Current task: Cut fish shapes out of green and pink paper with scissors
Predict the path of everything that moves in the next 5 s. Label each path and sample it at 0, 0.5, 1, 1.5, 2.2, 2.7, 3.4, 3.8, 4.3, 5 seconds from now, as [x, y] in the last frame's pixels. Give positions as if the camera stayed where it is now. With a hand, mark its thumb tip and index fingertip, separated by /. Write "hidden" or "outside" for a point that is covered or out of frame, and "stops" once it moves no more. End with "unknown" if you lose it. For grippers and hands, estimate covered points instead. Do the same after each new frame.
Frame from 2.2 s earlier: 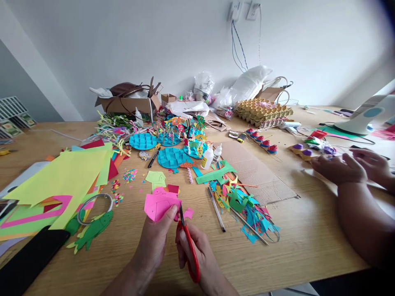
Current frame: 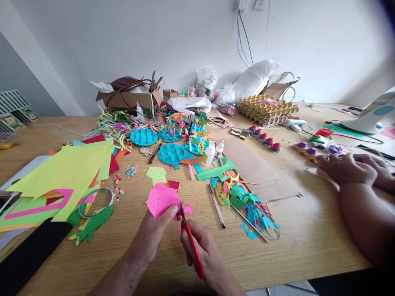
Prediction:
pink paper fish: [164, 201] [165, 200] [165, 199] [167, 197] [166, 199] [168, 198] [170, 198] stops
left hand: [178, 206]/[179, 208] [177, 208]/[179, 212] [175, 210]/[178, 215] [175, 207]/[177, 214] [173, 212]/[178, 210] [174, 211]/[179, 214] [176, 210]/[179, 212] [176, 210]/[178, 213] [175, 211]/[176, 215] [174, 210]/[174, 216]
right hand: [181, 228]/[187, 247] [182, 235]/[192, 252] [181, 237]/[190, 253] [180, 236]/[191, 252] [181, 239]/[189, 254] [180, 236]/[192, 253] stops

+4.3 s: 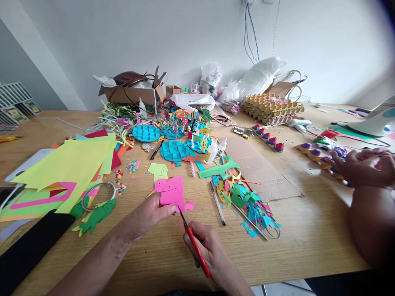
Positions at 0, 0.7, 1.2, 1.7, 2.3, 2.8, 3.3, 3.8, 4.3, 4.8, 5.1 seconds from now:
pink paper fish: [172, 195] [174, 196] [174, 195] [174, 196] [175, 198] [174, 196] [174, 201] [170, 203] [170, 204] stops
left hand: [177, 207]/[178, 211] [176, 206]/[176, 212] [176, 203]/[176, 211] [175, 204]/[174, 212] [176, 206]/[178, 212] [177, 198]/[178, 200] [181, 202]/[182, 201] [177, 202]/[175, 202] [177, 202]/[175, 205] [178, 202]/[177, 205] [179, 202]/[178, 203]
right hand: [180, 234]/[193, 249] [181, 234]/[193, 250] [181, 232]/[194, 247] [182, 233]/[194, 248] [181, 233]/[195, 247] [182, 232]/[194, 246] [186, 226]/[180, 242] [181, 226]/[176, 242] [179, 224]/[176, 242] [181, 225]/[181, 243] [181, 224]/[182, 243]

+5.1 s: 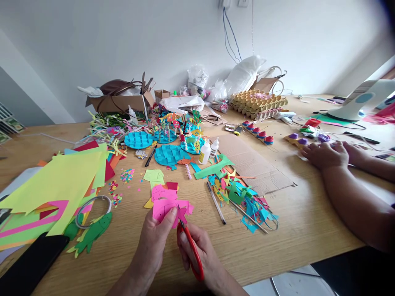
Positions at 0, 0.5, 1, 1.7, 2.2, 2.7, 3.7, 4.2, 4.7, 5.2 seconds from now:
red-handled scissors: [190, 245] [191, 244] [192, 245] [192, 246] [193, 246] [192, 246] [192, 249] [193, 249] [194, 250] [195, 251]
pink paper fish: [170, 211] [171, 212] [171, 213] [172, 214] [172, 214] [171, 215] [169, 216] [169, 217] stops
left hand: [176, 207]/[175, 209] [177, 209]/[178, 213] [176, 209]/[177, 212] [177, 211]/[180, 213] [176, 211]/[178, 215] [178, 211]/[181, 215] [175, 214]/[174, 221] [177, 216]/[177, 223] [178, 216]/[178, 224] [177, 219]/[179, 224]
right hand: [179, 231]/[183, 249] [180, 230]/[182, 247] [181, 230]/[183, 248] [181, 232]/[183, 248] [181, 234]/[185, 251] [181, 234]/[185, 250] [180, 238]/[187, 254] [179, 238]/[185, 253] [182, 238]/[185, 255] [182, 240]/[189, 257]

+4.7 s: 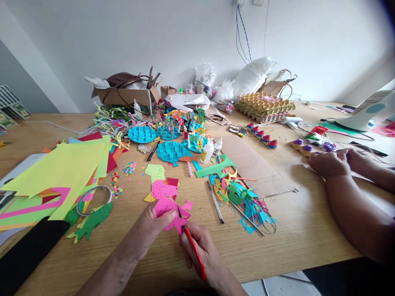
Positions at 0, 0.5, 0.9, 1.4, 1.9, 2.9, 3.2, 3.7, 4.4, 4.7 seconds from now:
left hand: [177, 211]/[177, 218] [177, 214]/[178, 218] [176, 216]/[173, 218] [174, 220]/[167, 226] [176, 214]/[171, 222] [179, 213]/[178, 220] [178, 214]/[174, 222] [179, 215]/[176, 223] [178, 214]/[176, 220] [176, 210]/[171, 217]
right hand: [181, 232]/[183, 249] [180, 234]/[186, 251] [180, 236]/[190, 253] [181, 238]/[195, 253] stops

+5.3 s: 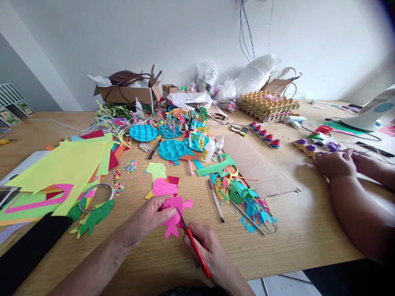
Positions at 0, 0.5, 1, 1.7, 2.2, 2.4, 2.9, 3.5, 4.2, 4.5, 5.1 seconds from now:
pink paper fish: [172, 216] [173, 216] [174, 218] [174, 221] [175, 221] [174, 221] [173, 224] [174, 225] [173, 227] [173, 227] [174, 231]
left hand: [180, 209]/[177, 215] [179, 207]/[176, 215] [181, 208]/[177, 218] [181, 209]/[173, 219] [180, 210]/[175, 220] [179, 209]/[174, 219] [181, 211]/[178, 221] [181, 210]/[179, 220] [182, 212]/[178, 223] [182, 212]/[177, 225] [184, 214]/[175, 226]

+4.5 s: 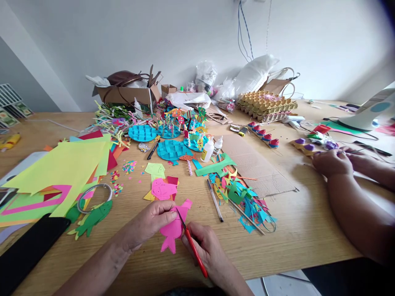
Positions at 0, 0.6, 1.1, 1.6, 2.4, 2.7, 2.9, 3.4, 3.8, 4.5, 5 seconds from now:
red-handled scissors: [191, 241] [193, 243] [194, 245] [194, 250] [199, 257] [204, 257] [207, 255] [211, 242] [213, 233] [216, 235] [211, 247]
pink paper fish: [172, 228] [172, 231] [170, 233] [163, 237] [166, 237] [175, 236] [178, 234] [181, 225] [148, 233] [97, 218] [98, 217]
left hand: [180, 213]/[176, 225] [183, 214]/[173, 226] [180, 215]/[170, 227] [177, 223]/[165, 230] [178, 229]/[166, 233] [185, 230]/[174, 233] [186, 230]/[176, 231] [182, 222]/[175, 223] [148, 230]/[146, 231] [99, 205]/[105, 199] [174, 225]/[183, 219]
right hand: [179, 235]/[192, 249] [180, 235]/[191, 248] [182, 236]/[195, 252] [183, 241]/[198, 254] [186, 250]/[202, 260] [191, 249]/[208, 259] [194, 249]/[210, 259] [199, 231]/[208, 248] [205, 223]/[205, 242] [207, 223]/[209, 243] [204, 244]/[210, 253]

